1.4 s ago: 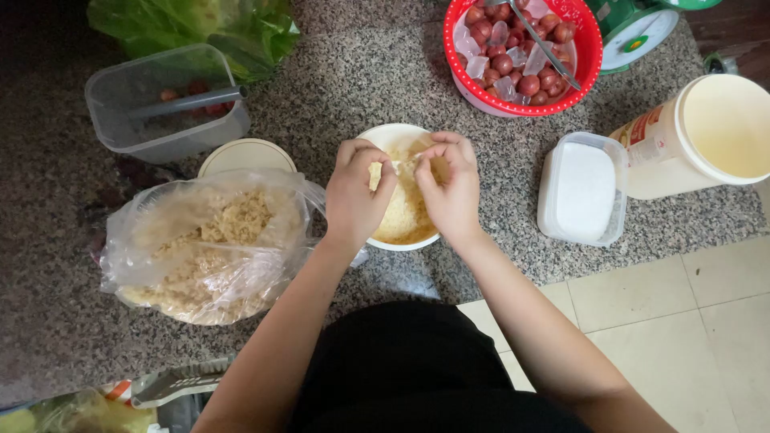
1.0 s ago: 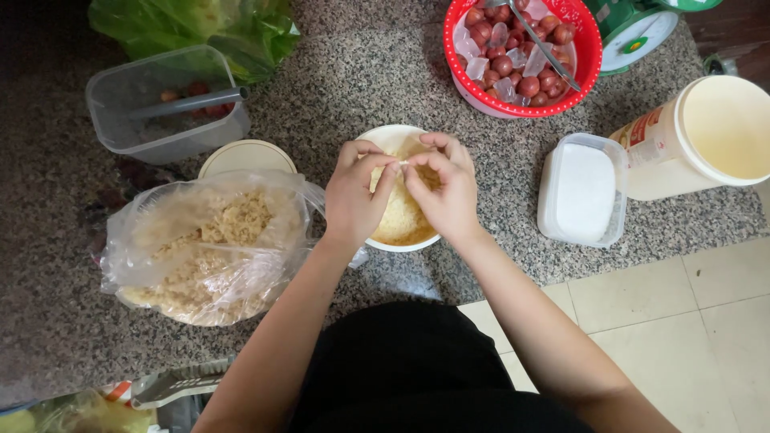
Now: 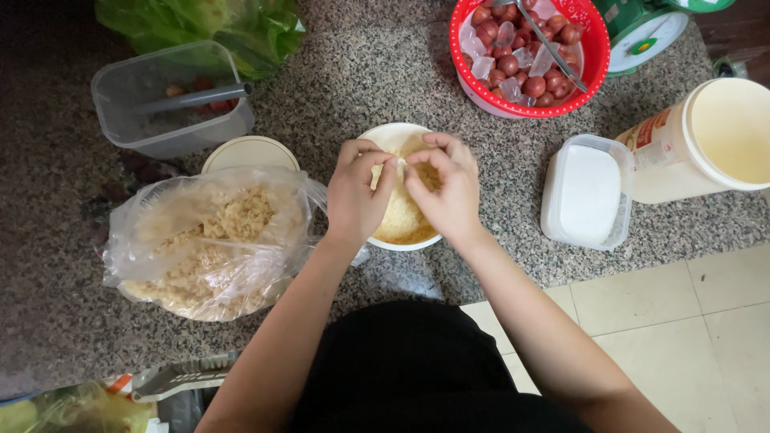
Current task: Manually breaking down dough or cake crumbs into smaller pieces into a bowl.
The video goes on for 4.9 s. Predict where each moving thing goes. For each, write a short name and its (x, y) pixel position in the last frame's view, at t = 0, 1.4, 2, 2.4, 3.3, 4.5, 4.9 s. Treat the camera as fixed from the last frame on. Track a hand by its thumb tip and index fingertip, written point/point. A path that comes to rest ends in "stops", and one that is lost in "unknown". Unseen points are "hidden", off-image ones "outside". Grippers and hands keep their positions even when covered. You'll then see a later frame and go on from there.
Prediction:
left hand: (393, 163)/(391, 159) (360, 181)/(361, 163) (231, 210)/(224, 203) (222, 176)/(216, 176) (433, 147)/(432, 145) (424, 156)/(431, 144) (427, 164)/(432, 141)
right hand: (410, 173)/(417, 162) (420, 167)/(421, 161) (420, 170)/(422, 164) (418, 174)/(421, 167) (456, 156)/(453, 151) (459, 159)/(462, 156) (445, 169)/(451, 164)

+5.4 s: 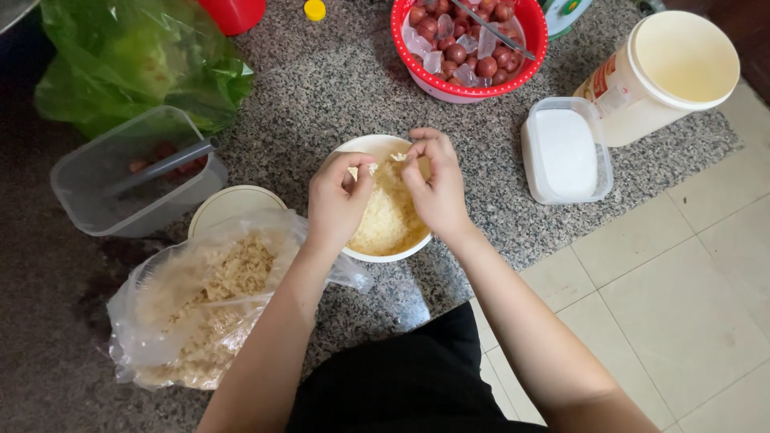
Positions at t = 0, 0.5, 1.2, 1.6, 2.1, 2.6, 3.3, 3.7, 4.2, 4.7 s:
left hand: (369, 169)/(371, 161) (381, 169)/(377, 164) (380, 170)/(377, 167) (380, 173)/(376, 168) (385, 178)/(381, 169) (380, 177)/(377, 166) (384, 179)/(380, 169) (377, 175)/(374, 165) (369, 173)/(378, 153) (368, 171)/(373, 156)
right hand: (408, 164)/(413, 159) (399, 167)/(400, 160) (396, 174)/(395, 165) (393, 174)/(394, 160) (392, 177)/(397, 171) (409, 164)/(414, 160) (391, 177)/(396, 172) (406, 164)/(411, 161) (393, 174)/(395, 164) (395, 173)/(398, 168)

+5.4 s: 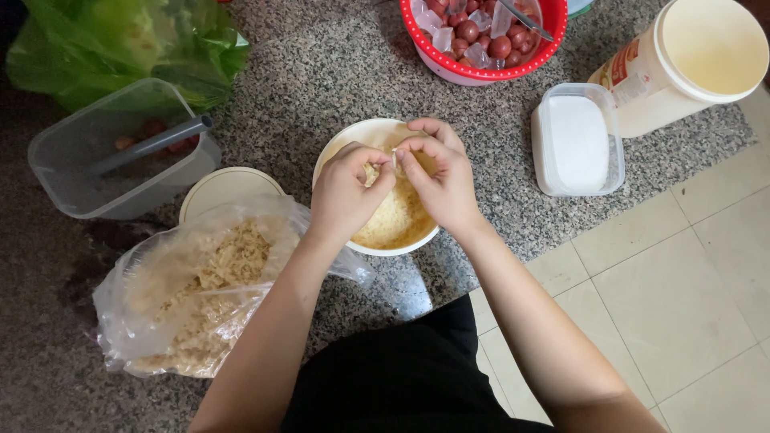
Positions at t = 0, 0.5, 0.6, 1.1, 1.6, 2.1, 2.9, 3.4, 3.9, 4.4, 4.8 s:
left hand: (392, 170)/(385, 162) (388, 163)/(383, 156) (389, 163)/(384, 157) (386, 160)/(382, 152) (383, 158)/(372, 128) (381, 156)/(373, 129) (379, 160)/(377, 133) (383, 163)/(378, 132) (380, 159)/(375, 134) (323, 178)/(324, 146) (207, 269)/(208, 258)
right hand: (402, 157)/(403, 152) (398, 166)/(400, 159) (398, 166)/(401, 160) (416, 151)/(421, 143) (407, 162)/(410, 149) (409, 159)/(410, 144) (403, 167)/(408, 158) (402, 168)/(406, 161) (408, 164)/(411, 153) (414, 162)/(414, 139) (416, 159)/(415, 147)

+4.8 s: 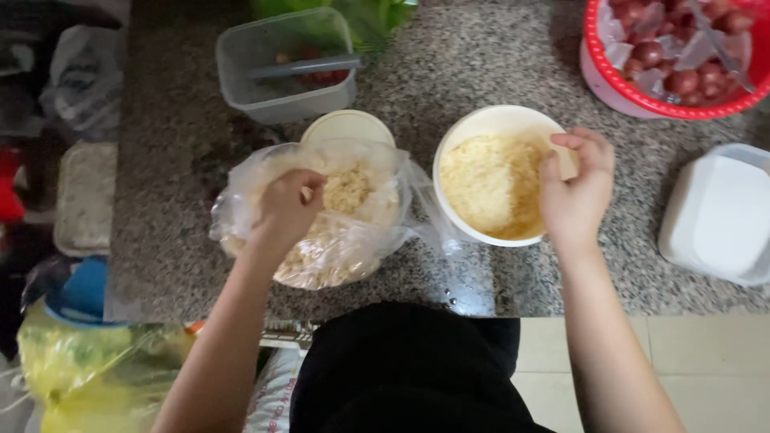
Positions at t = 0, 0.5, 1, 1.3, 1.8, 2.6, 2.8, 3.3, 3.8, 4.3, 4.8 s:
larger pale clump of shredded food: hidden hidden hidden hidden (454, 147) (526, 141) (520, 135) stops
left hand: (319, 190)/(322, 181) (330, 199)/(324, 185) (315, 192)/(313, 190) (317, 194)/(313, 191) (443, 142)/(444, 135) (525, 145)/(539, 135) (524, 137)/(535, 124) (530, 150)/(539, 123) (529, 152)/(535, 125) stops
right hand: (551, 157)/(555, 144) (551, 159)/(555, 148) (552, 159)/(555, 149) (552, 158)/(555, 148) (550, 156)/(557, 144) (558, 157)/(566, 150) (560, 164)/(570, 153) (547, 160)/(554, 154) (557, 161)/(567, 159) (543, 163)/(552, 153) (563, 160)/(573, 157)

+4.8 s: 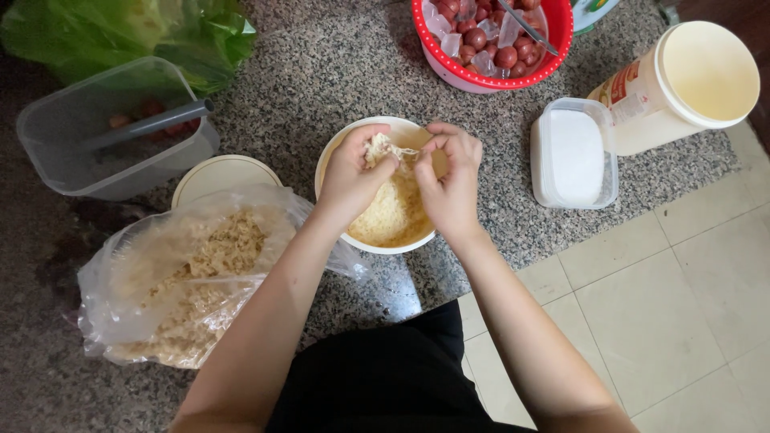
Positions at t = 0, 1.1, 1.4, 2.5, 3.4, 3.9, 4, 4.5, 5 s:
right hand: (422, 158)/(429, 153) (410, 162)/(415, 157) (415, 161)/(421, 156) (408, 165)/(412, 159) (412, 164)/(416, 157) (411, 165)/(415, 158) (414, 163)/(421, 158) (418, 164)/(419, 145) (409, 167)/(414, 162)

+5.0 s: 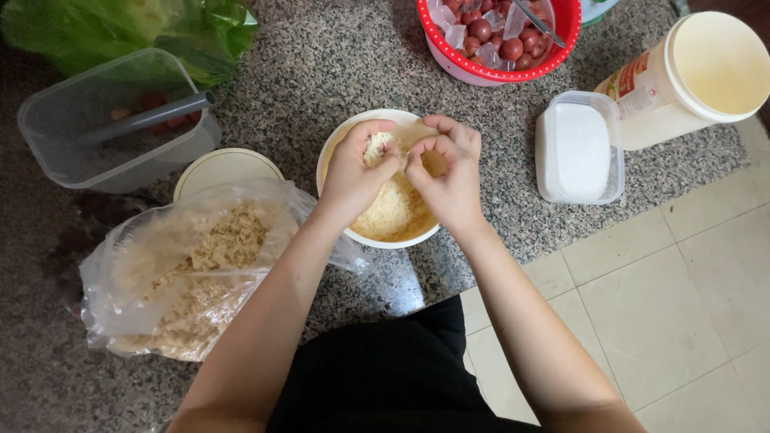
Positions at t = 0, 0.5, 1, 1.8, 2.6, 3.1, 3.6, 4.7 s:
right hand: (412, 162)/(417, 156) (411, 157)/(413, 141) (412, 157)/(414, 151) (406, 160)/(410, 151) (411, 159)/(413, 151) (420, 157)/(425, 151) (413, 160)/(415, 154) (426, 144)/(427, 147)

